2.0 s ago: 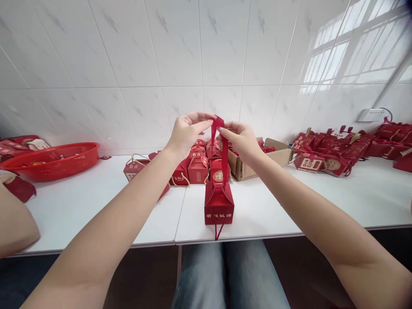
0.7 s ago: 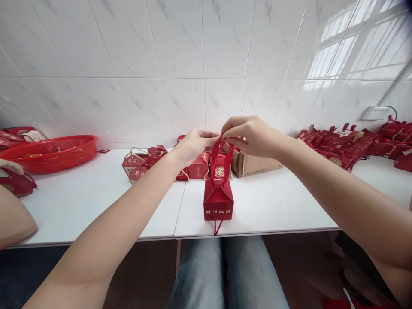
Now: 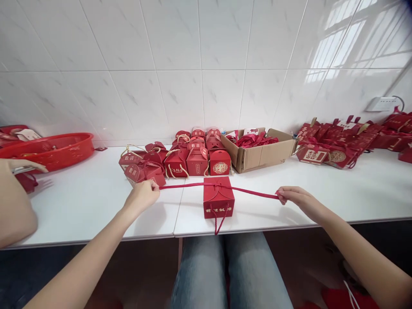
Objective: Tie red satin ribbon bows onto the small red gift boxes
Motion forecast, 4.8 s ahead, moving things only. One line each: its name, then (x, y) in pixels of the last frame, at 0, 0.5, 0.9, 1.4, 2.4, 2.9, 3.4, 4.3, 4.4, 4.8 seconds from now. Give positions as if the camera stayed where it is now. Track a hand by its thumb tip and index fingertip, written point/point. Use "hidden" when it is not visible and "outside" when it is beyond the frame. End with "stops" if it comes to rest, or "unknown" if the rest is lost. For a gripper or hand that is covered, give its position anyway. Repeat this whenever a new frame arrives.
red satin ribbon: (218, 185) (218, 184) (220, 184) (223, 181) (217, 181) (222, 175) (220, 178) stops
left hand: (157, 188)/(158, 191) (172, 184)/(175, 173) (212, 181)/(204, 186) (212, 181)/(207, 175) (211, 183)/(209, 192) (225, 160)/(226, 164) (216, 181)/(214, 183) (218, 181)/(218, 178) (217, 180)/(220, 178) (216, 180)/(217, 174)
right hand: (278, 189)/(282, 200) (271, 182)/(269, 171) (228, 186)/(227, 174) (238, 181)/(236, 185) (219, 180)/(217, 185) (216, 183)/(219, 191) (218, 180)/(228, 177) (220, 184)/(218, 184) (220, 183)/(219, 183) (216, 183)/(216, 189)

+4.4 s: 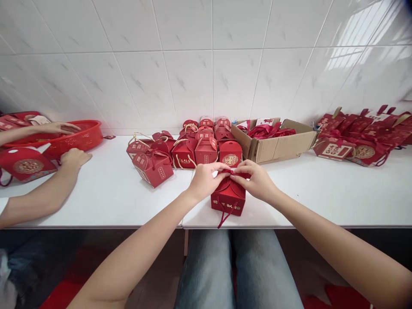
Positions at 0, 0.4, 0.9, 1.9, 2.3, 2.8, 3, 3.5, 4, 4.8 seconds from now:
red satin ribbon: (229, 173) (231, 171) (234, 180) stops
left hand: (229, 173)/(232, 170) (227, 172)/(229, 166) (228, 179)/(230, 179) (219, 180)/(225, 180) (224, 180)/(226, 180) (222, 179)/(225, 182) (225, 182)/(229, 182) (231, 181)/(234, 179) (235, 177)/(230, 181) (236, 175)/(220, 185)
right hand: (232, 175)/(230, 176) (228, 176)/(227, 182) (236, 178)/(232, 183) (240, 177)/(233, 174) (241, 173)/(232, 171) (239, 178)/(233, 176) (239, 178)/(234, 177) (239, 181)/(232, 180) (241, 183)/(230, 184) (239, 180)/(241, 173)

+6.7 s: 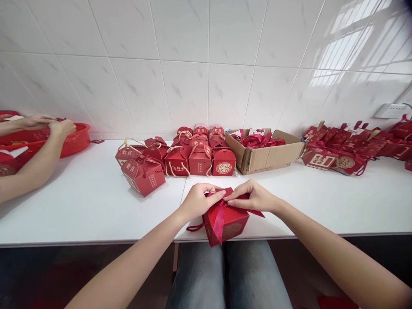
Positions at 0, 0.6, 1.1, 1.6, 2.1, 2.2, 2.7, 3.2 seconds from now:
red satin ribbon: (223, 202) (224, 203) (224, 201) (221, 204) (226, 202) (228, 199) (238, 195) (237, 198)
left hand: (227, 192)/(210, 203) (227, 191)/(222, 200) (227, 191)/(221, 199) (226, 191)/(217, 200) (227, 191)/(217, 197) (226, 190)/(222, 190) (240, 195)/(230, 197) (235, 190)/(225, 195)
right hand: (230, 205)/(224, 204) (235, 203)/(225, 203) (234, 204)/(225, 203) (238, 204)/(223, 205) (241, 201)/(229, 200) (242, 195)/(232, 191) (246, 180)/(242, 188) (248, 207)/(261, 219)

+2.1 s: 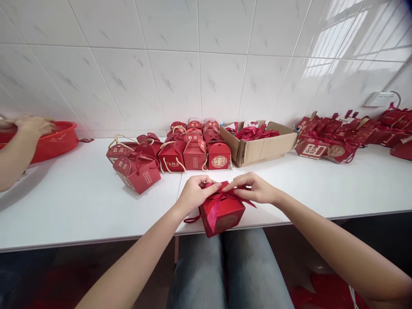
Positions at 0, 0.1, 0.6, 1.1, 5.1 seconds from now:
red gift box with gold lettering: (221, 212) (222, 212) (224, 210) (222, 209) (274, 168)
red satin ribbon: (221, 194) (223, 191) (231, 188) (230, 190) hidden
left hand: (221, 183)/(212, 190) (221, 183)/(216, 183) (234, 187)/(224, 190) (229, 183)/(220, 188) (188, 206)/(188, 199)
right hand: (235, 193)/(223, 192) (236, 186)/(227, 184) (239, 172)/(236, 180) (242, 198)/(255, 209) unknown

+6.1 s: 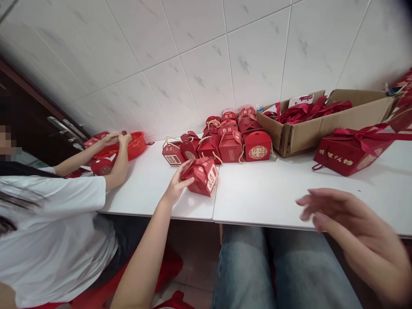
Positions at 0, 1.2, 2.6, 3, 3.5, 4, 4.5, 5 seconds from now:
red gift box with double-happiness label: (201, 176) (271, 184) stops
red satin ribbon: hidden (293, 109) (329, 91) (285, 257) (278, 255) (286, 238) (281, 255) (287, 267)
left hand: (194, 178)/(191, 163) (258, 201)/(237, 162) (266, 206)/(247, 165) (296, 277)/(277, 210) unknown

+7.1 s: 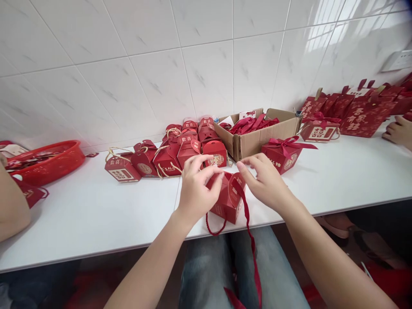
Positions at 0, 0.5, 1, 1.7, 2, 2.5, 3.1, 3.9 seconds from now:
red satin ribbon: (250, 232) (252, 227) (251, 223) (247, 213) (235, 192) (228, 178) (237, 172) (235, 173)
left hand: (221, 174)/(223, 174) (213, 175)/(208, 172) (208, 177)/(204, 175) (195, 164)/(194, 170) (172, 139)/(171, 143) (158, 109)/(159, 119) (151, 102)/(150, 115) (142, 159)/(139, 166)
right hand: (236, 168)/(236, 172) (226, 158)/(227, 167) (217, 169)/(217, 179) (230, 169)/(231, 177) (241, 236)/(231, 246) (260, 203)/(253, 206) (282, 141)/(284, 145) (293, 127)/(286, 130)

